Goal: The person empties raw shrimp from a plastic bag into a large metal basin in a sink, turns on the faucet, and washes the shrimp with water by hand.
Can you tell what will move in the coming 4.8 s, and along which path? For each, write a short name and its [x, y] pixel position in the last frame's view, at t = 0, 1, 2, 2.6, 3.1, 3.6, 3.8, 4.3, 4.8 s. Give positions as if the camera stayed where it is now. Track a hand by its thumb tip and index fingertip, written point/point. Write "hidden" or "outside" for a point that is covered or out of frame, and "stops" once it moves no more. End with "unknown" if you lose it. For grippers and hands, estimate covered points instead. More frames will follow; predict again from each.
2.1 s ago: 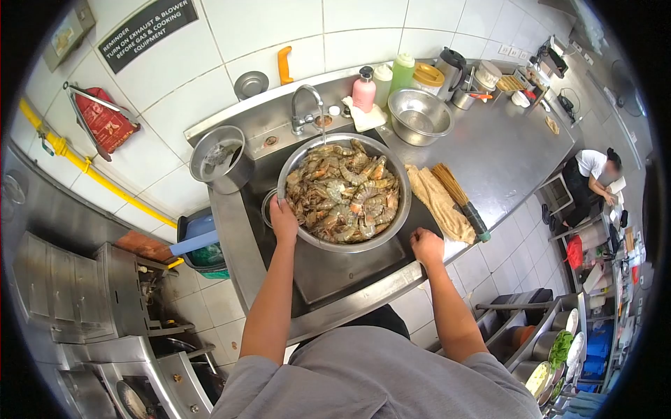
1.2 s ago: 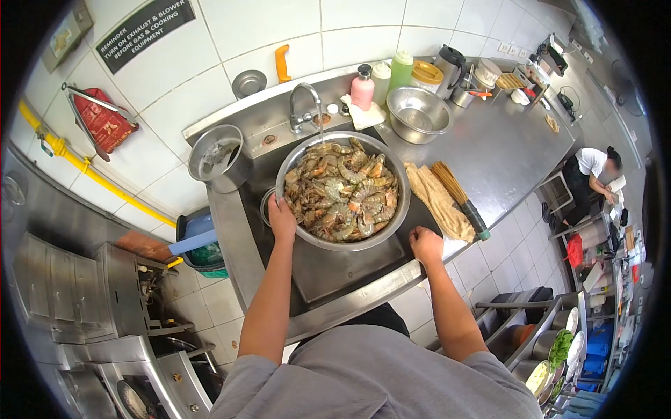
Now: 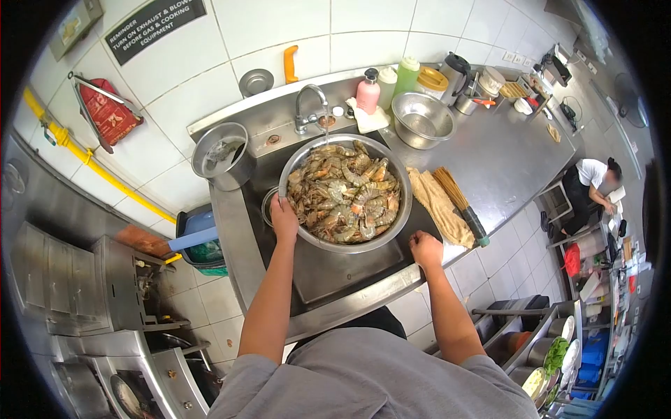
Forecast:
right hand: [412, 238]/[416, 240] [413, 238]/[416, 239] [323, 120]/[320, 123] [311, 138]/[308, 147] [318, 138]/[315, 152] [321, 140]/[324, 150] [318, 131]/[317, 142] [316, 121]/[315, 130] [321, 142]/[321, 152]

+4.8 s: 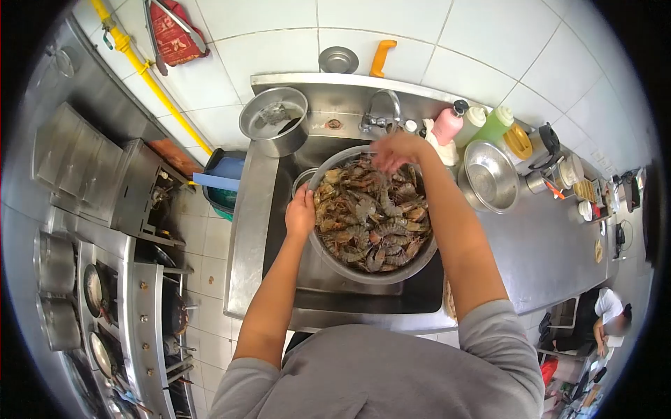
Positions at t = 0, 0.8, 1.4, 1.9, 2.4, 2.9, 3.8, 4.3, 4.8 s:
left hand: [309, 191]/[307, 182] [310, 191]/[308, 183] [310, 200]/[308, 195] [314, 235]/[316, 239] [348, 274]/[347, 273] [307, 222]/[315, 225] [303, 192]/[303, 189] [397, 125]/[402, 132] [419, 153]/[419, 166]
right hand: [375, 155]/[371, 164] [376, 138]/[367, 149] [380, 135]/[368, 136] [448, 216]/[458, 206] [436, 237]/[436, 237] [443, 213]/[444, 210] [428, 182]/[437, 190] stops

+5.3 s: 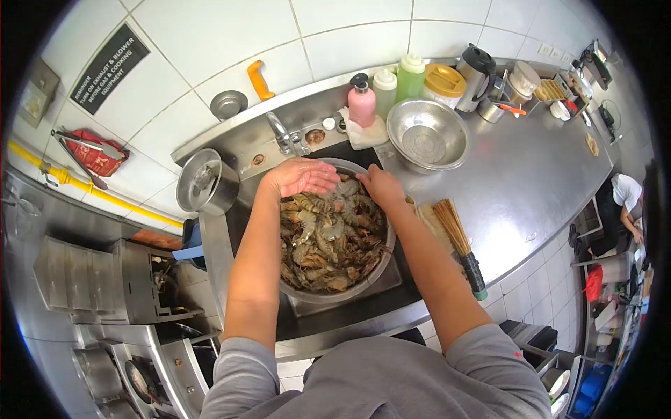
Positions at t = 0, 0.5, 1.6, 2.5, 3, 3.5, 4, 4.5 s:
left hand: [319, 158]/[332, 167] [303, 151]/[313, 156] [311, 157]/[320, 163] [261, 188]/[261, 196] [256, 231]/[260, 244] [274, 281]/[282, 284] [261, 270]/[271, 271] [252, 216]/[259, 222]
right hand: [359, 176]/[374, 176] [358, 175]/[374, 176] [359, 176]/[373, 176] [359, 173]/[372, 175] [329, 165]/[340, 163] [284, 162]/[288, 160] [288, 176]/[293, 185] [367, 179]/[363, 182]

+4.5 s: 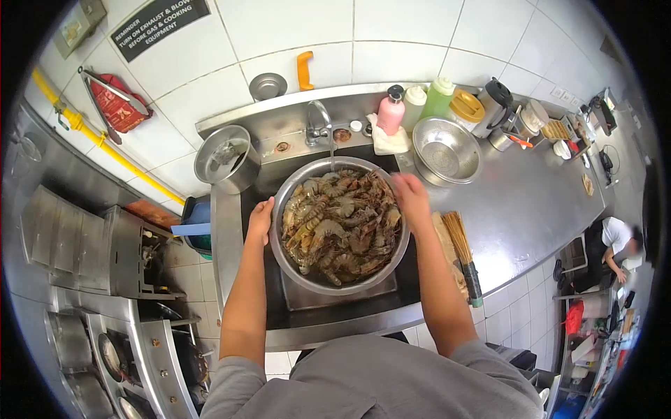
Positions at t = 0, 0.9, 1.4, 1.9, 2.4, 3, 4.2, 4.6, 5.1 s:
large metal basin of raw shrimp: [340, 225] [337, 227] [336, 222] [344, 222] [343, 222] [342, 221] [341, 222] [339, 222] [322, 230]
left hand: [272, 198]/[277, 205] [276, 249]/[283, 259] [251, 242]/[259, 242] [328, 128]/[340, 135] [350, 136]/[357, 148] [344, 143]/[350, 151] [301, 146]/[303, 148] [274, 205]/[277, 207] [261, 246]/[261, 247]
right hand: [397, 178]/[392, 181] [389, 188]/[394, 188] [375, 170]/[385, 174] [378, 167]/[386, 172] [380, 166]/[386, 172] [379, 166]/[387, 172] [379, 167]/[386, 173] [375, 166]/[382, 171] [334, 165]/[345, 168]

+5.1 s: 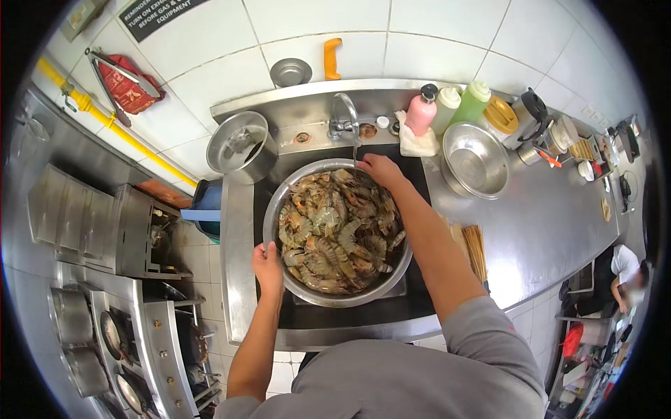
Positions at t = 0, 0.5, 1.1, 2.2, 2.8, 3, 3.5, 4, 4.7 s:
left hand: [272, 244]/[271, 244] [283, 254]/[284, 252] [292, 256]/[287, 246] [289, 247]/[285, 235] stops
right hand: [357, 163]/[368, 167] [343, 148]/[356, 151] [351, 143]/[348, 152] [340, 167]/[342, 180] [345, 135]/[342, 145] [337, 150]/[340, 164] [340, 144]/[337, 155] [336, 146]/[330, 158] [338, 143]/[332, 151]

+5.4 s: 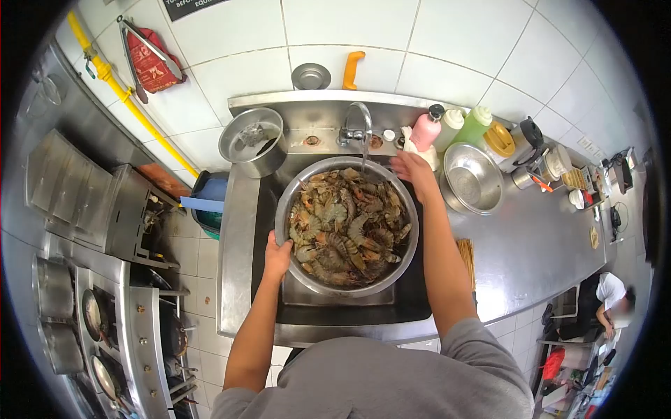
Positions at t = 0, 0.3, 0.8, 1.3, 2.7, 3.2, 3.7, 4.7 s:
large metal basin of raw shrimp: [346, 226] [347, 226] [352, 229] [359, 229] [355, 231] [362, 227] [361, 229] [356, 227]
left hand: [291, 242]/[287, 230] [291, 242]/[287, 229] [293, 241]/[289, 229] [292, 229]/[289, 227] [357, 171]/[362, 170] [395, 145]/[390, 159] [385, 159]/[382, 173] [350, 176]/[353, 173]
right hand: [404, 154]/[396, 154] [424, 233]/[420, 230] [418, 237]/[411, 240] [424, 228]/[420, 234] [422, 223]/[418, 231] [419, 223]/[415, 229] [420, 223]/[416, 231] [429, 209]/[428, 207]

